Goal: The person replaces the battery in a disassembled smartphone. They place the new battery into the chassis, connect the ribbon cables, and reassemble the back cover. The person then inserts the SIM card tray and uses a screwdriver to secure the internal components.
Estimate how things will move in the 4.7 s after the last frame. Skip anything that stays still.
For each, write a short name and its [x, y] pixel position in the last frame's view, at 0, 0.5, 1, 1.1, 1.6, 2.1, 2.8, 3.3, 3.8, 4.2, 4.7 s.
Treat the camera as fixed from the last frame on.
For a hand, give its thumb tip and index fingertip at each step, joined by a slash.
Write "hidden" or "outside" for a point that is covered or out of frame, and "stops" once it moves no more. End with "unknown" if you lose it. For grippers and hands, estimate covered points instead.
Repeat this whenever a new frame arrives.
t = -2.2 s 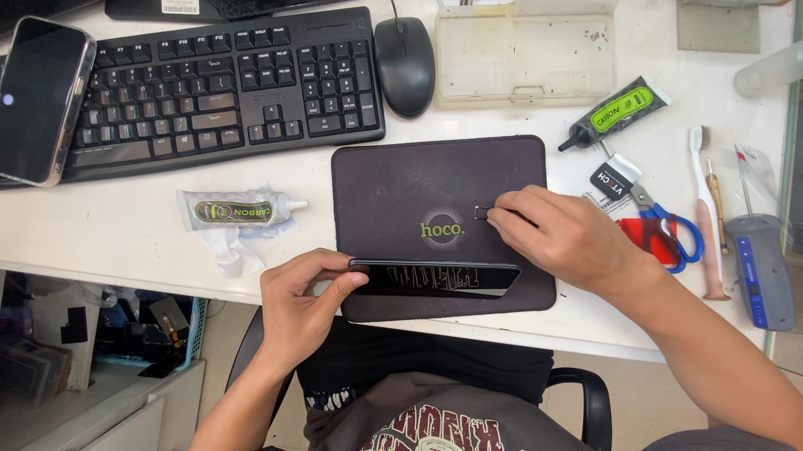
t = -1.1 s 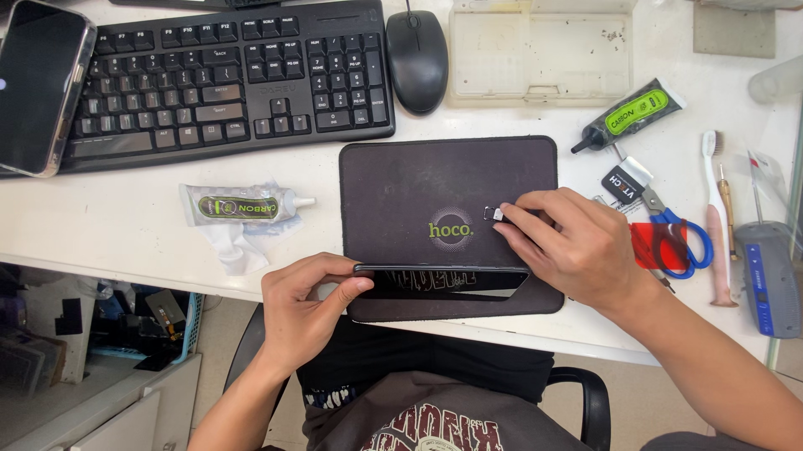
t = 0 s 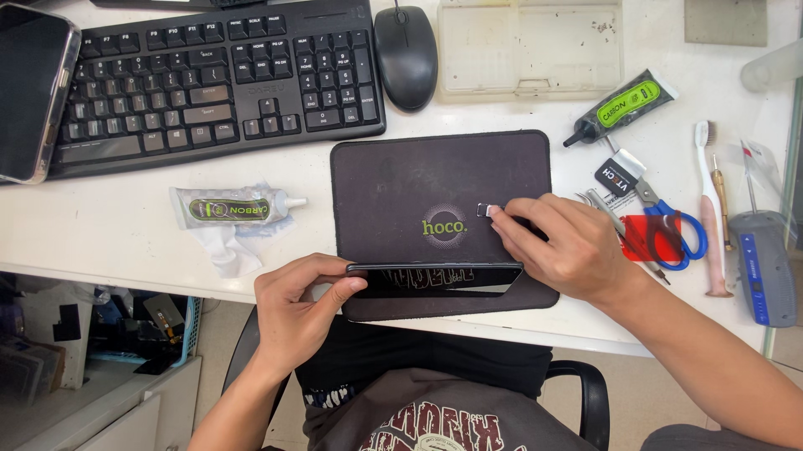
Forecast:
smartphone with open back: [434, 276] [435, 276] [439, 280] [437, 285] [440, 281] [438, 280] [431, 268] [436, 268] [441, 274] [438, 284] [454, 282]
SIM card tray: [487, 210] [492, 208] [495, 205] [490, 207] hidden hidden hidden [520, 268] [509, 273] hidden hidden
left hand: [361, 279]/[353, 272] [360, 279]/[352, 270] [365, 282]/[361, 272] [364, 280]/[361, 273] [365, 282]/[362, 276] [367, 283]/[362, 274] [362, 273]/[360, 266] [361, 276]/[358, 268] [365, 279]/[360, 270] [366, 284]/[361, 276] [402, 342]/[415, 331]
right hand: [500, 225]/[494, 211] [505, 232]/[501, 217] [496, 215]/[498, 198] [494, 214]/[498, 201] [558, 276]/[533, 260] [565, 292]/[514, 272] [529, 268]/[504, 247] [528, 275]/[515, 255] [522, 290]/[521, 276] [527, 301]/[518, 285] [536, 272]/[522, 257]

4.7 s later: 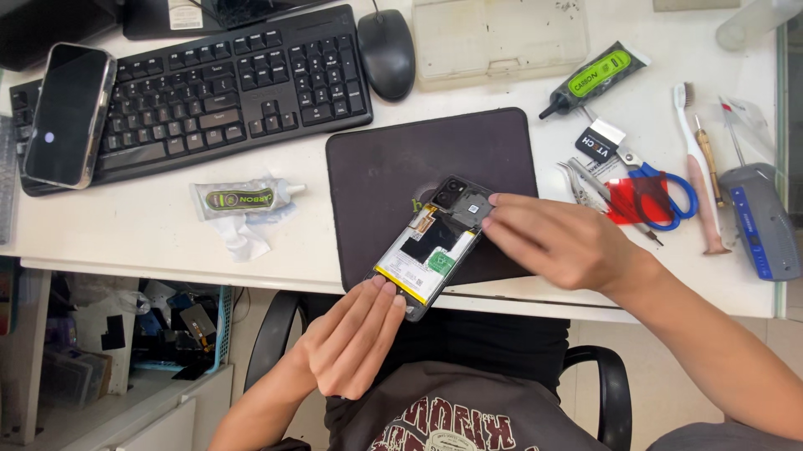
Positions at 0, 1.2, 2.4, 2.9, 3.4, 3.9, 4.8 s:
smartphone with open back: [433, 247] [450, 219] [455, 224] [458, 226] stops
gold precision screwdriver: [708, 157] [708, 157] [740, 131] [632, 25] [614, 14] [606, 18] [608, 19]
left hand: [384, 302]/[394, 290] [462, 294]/[470, 269] [457, 304]/[468, 272] [462, 305]/[471, 274] [459, 306]/[466, 277] stops
right hand: [511, 232]/[494, 217] [754, 163]/[761, 145] [728, 146]/[749, 135] [603, 19]/[615, 8] [591, 9]/outside [595, 21]/outside [599, 20]/outside

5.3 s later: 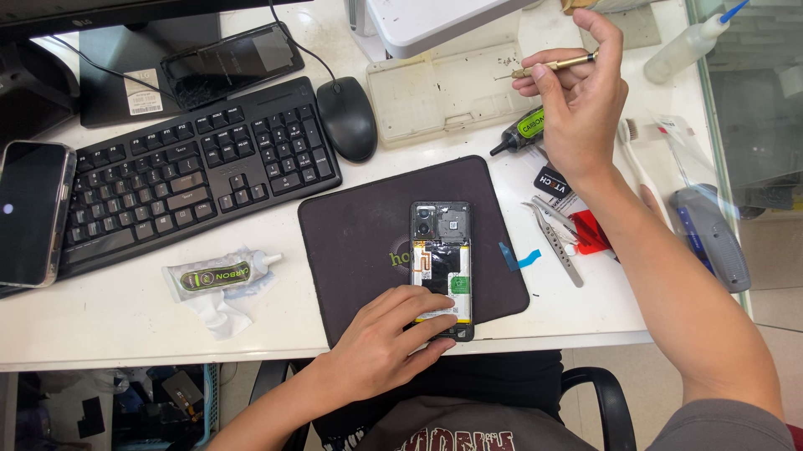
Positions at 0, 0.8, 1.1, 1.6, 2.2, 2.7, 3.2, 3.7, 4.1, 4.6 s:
gold precision screwdriver: [551, 66] [516, 130] [474, 209] [472, 209] [466, 200] [469, 197] [460, 215] [443, 244] [418, 259] [415, 262]
left hand: [450, 348]/[451, 321] [413, 269]/[408, 240] [416, 253]/[400, 221] [400, 273]/[385, 246] [411, 246]/[400, 243] [369, 245]/[369, 250] [391, 275]/[376, 270] stops
right hand: [544, 66]/[573, 25] [504, 132]/[540, 77] [466, 217]/[480, 157] [463, 217]/[475, 158] [459, 203]/[471, 151] [461, 204]/[475, 154] [454, 225]/[465, 167] [440, 258]/[452, 201] [418, 274]/[420, 221] [414, 276]/[413, 227]

